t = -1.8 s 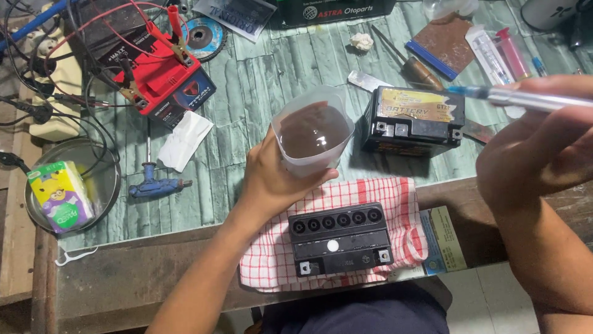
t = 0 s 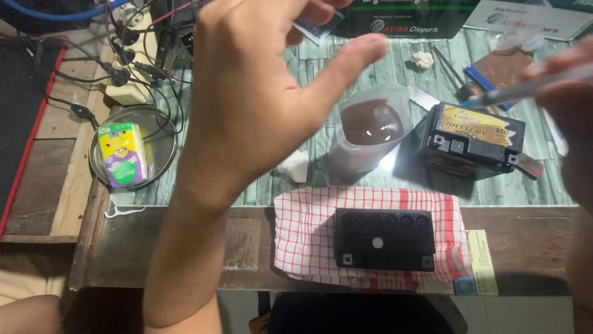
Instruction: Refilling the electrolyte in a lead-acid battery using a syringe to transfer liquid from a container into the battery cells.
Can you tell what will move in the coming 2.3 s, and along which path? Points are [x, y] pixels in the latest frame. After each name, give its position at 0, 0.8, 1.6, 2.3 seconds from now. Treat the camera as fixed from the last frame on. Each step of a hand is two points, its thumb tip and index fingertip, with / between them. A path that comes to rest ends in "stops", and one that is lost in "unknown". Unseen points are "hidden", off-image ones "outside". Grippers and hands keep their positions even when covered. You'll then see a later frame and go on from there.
clear syringe with blue needle hub: [530, 87] [435, 101] hidden hidden
left hand: [381, 44]/[340, 23] [443, 111]/[424, 92] [416, 81]/[412, 111] [421, 81]/[420, 110]
right hand: [517, 82]/[565, 9] [407, 105]/[418, 87] [412, 101]/[422, 120] [407, 106]/[421, 124]

